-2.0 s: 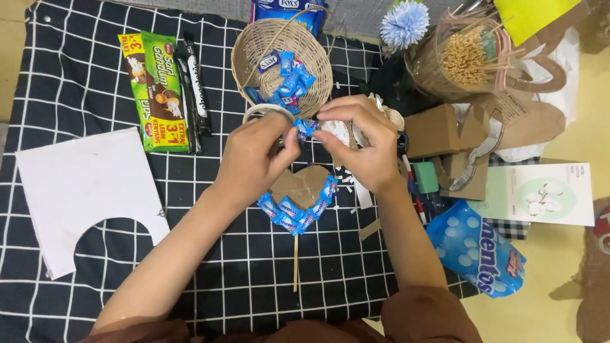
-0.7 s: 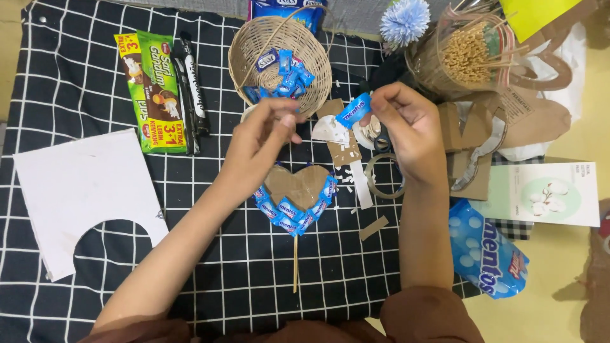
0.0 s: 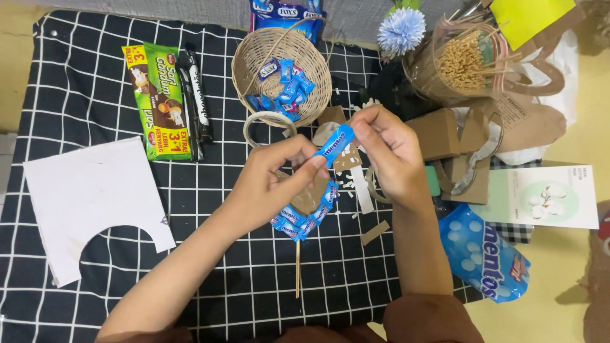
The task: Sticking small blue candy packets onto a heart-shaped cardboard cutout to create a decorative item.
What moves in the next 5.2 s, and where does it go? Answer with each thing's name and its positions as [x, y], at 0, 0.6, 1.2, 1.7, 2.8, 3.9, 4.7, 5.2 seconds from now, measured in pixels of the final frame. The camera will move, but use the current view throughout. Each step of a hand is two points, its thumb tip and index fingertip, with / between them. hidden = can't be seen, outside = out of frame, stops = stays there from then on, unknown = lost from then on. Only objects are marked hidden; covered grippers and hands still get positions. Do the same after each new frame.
blue Mentos candy packet: [335, 145] [331, 160] [333, 202] [334, 203] [335, 207] [338, 208] [335, 193] [342, 195]
left hand: [325, 162]/[326, 174] [321, 170]/[313, 180] [310, 210]/[319, 220] [317, 209]/[315, 224] [320, 212]/[319, 225] [322, 206]/[312, 226] [328, 192]/[319, 217] [330, 200]/[319, 219]
right hand: [368, 121]/[352, 127] [317, 183]/[333, 142] [309, 220]/[321, 196] [336, 214]/[335, 189] [345, 210]/[338, 186] [362, 206]/[326, 166] [351, 200]/[338, 151] [335, 223]/[329, 145]

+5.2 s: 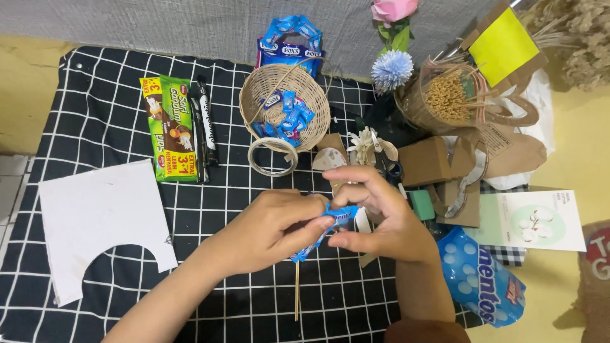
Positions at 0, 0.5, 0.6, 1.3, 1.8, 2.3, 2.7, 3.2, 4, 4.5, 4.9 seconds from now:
blue Mentos candy packet: [339, 215] [342, 226] [341, 224] [337, 226] [335, 229] [336, 230] [335, 225] [342, 230] [336, 232] [329, 221] [325, 233]
left hand: [328, 220]/[318, 238] [330, 227]/[331, 247] [329, 225]/[332, 246] [323, 228]/[336, 247] [325, 228]/[319, 250] [327, 229]/[328, 252] [329, 226]/[326, 245] [332, 233]/[335, 252] [327, 234]/[322, 257] [320, 226]/[311, 247] [318, 229]/[321, 251]
right hand: [333, 242]/[327, 170] [339, 240]/[324, 192] [341, 236]/[325, 190] [340, 228]/[323, 188] [349, 240]/[318, 189] [343, 234]/[320, 182] [334, 256]/[317, 173] [340, 249]/[326, 176] [343, 245]/[322, 184] [330, 230]/[310, 167] [341, 236]/[324, 169]

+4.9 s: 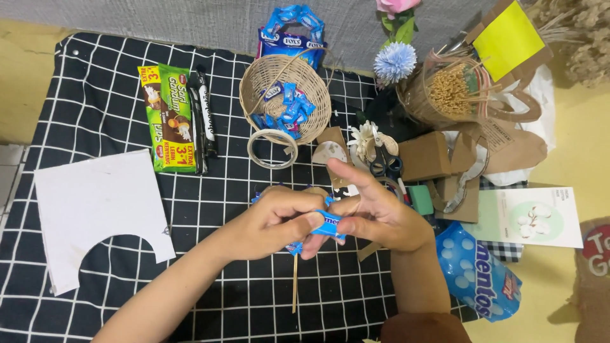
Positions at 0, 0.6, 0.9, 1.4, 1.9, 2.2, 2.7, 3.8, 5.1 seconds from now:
blue Mentos candy packet: [327, 225] [329, 214] [332, 223] [331, 218] [328, 233] [332, 231] [331, 212] [306, 198] [322, 209]
left hand: [320, 220]/[323, 242] [318, 213]/[317, 237] [322, 216]/[311, 244] [323, 217]/[308, 241] [323, 219]/[312, 248] [326, 219]/[307, 245] [319, 208]/[300, 222] [293, 194]/[298, 220] [317, 221]/[310, 231]
right hand: [343, 228]/[327, 160] [323, 233]/[314, 151] [339, 239]/[320, 158] [329, 235]/[320, 160] [348, 236]/[334, 164] [357, 230]/[335, 162] [369, 210]/[345, 165] [341, 207]/[340, 200] [343, 195]/[331, 200]

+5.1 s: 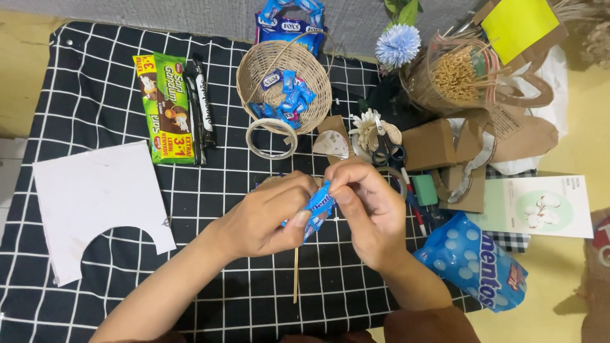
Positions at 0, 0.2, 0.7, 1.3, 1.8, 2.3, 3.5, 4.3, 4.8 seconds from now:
blue Mentos candy packet: [319, 201] [318, 202] [319, 201] [307, 196] [307, 191] [314, 195] [316, 210] [351, 229] [347, 235]
left hand: [315, 214]/[308, 224] [313, 214]/[308, 225] [315, 218]/[307, 226] [292, 197]/[304, 220] [297, 191]/[304, 219] [303, 191]/[312, 216] [310, 220]/[304, 233] [337, 230]/[336, 230] [333, 243]/[338, 230]
right hand: [341, 187]/[329, 192] [345, 188]/[332, 191] [331, 197]/[329, 193] [341, 200]/[341, 198] [322, 195]/[325, 187] [343, 196]/[340, 196] [368, 187]/[380, 189] [379, 242]/[392, 238] [354, 245]/[375, 239]

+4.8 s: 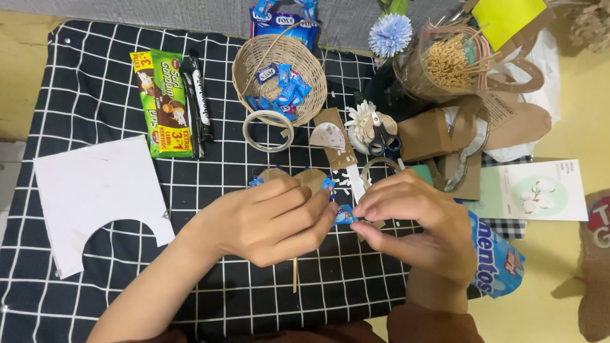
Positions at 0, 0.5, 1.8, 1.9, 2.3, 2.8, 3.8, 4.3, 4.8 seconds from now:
blue Mentos candy packet: [341, 214] [332, 216] [337, 193] [335, 189] [334, 174] [320, 163] [323, 167] [318, 161] [322, 167]
left hand: [327, 221]/[332, 210] [325, 213]/[325, 207] [322, 208]/[336, 198] [322, 204]/[339, 198] [329, 205]/[331, 180] [320, 174]/[310, 149] [318, 178]/[320, 168] [317, 175]/[318, 164] [322, 179]/[328, 165]
right hand: [349, 227]/[368, 218] [336, 222]/[349, 212] [359, 201]/[377, 216] [359, 195]/[377, 208] [361, 195]/[381, 191] [336, 178]/[350, 171] [348, 165]/[373, 150] [327, 170]/[349, 156] [340, 166]/[363, 159]

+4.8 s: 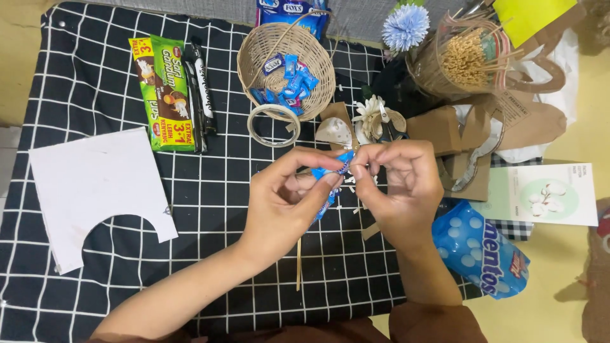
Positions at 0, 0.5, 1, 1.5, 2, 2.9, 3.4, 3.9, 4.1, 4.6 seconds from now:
blue Mentos candy packet: [335, 166] [333, 164] [335, 166] [331, 163] [338, 166] [339, 172] [341, 175] [340, 175] [339, 173] [341, 181]
left hand: [334, 178]/[341, 165] [332, 174]/[337, 160] [335, 176]/[343, 159] [328, 170]/[338, 152] [333, 174]/[346, 161] [339, 184]/[349, 164] [341, 183]/[354, 171] [338, 185]/[349, 172] [338, 183]/[349, 165] [341, 189]/[355, 174]
right hand: [353, 165]/[378, 159] [345, 174]/[376, 156] [353, 165]/[379, 160] [345, 172]/[376, 151] [350, 159]/[360, 171] [379, 181]/[410, 174] [365, 172]/[378, 179] [409, 153]/[424, 154] [372, 180]/[401, 180] [361, 192]/[368, 190]

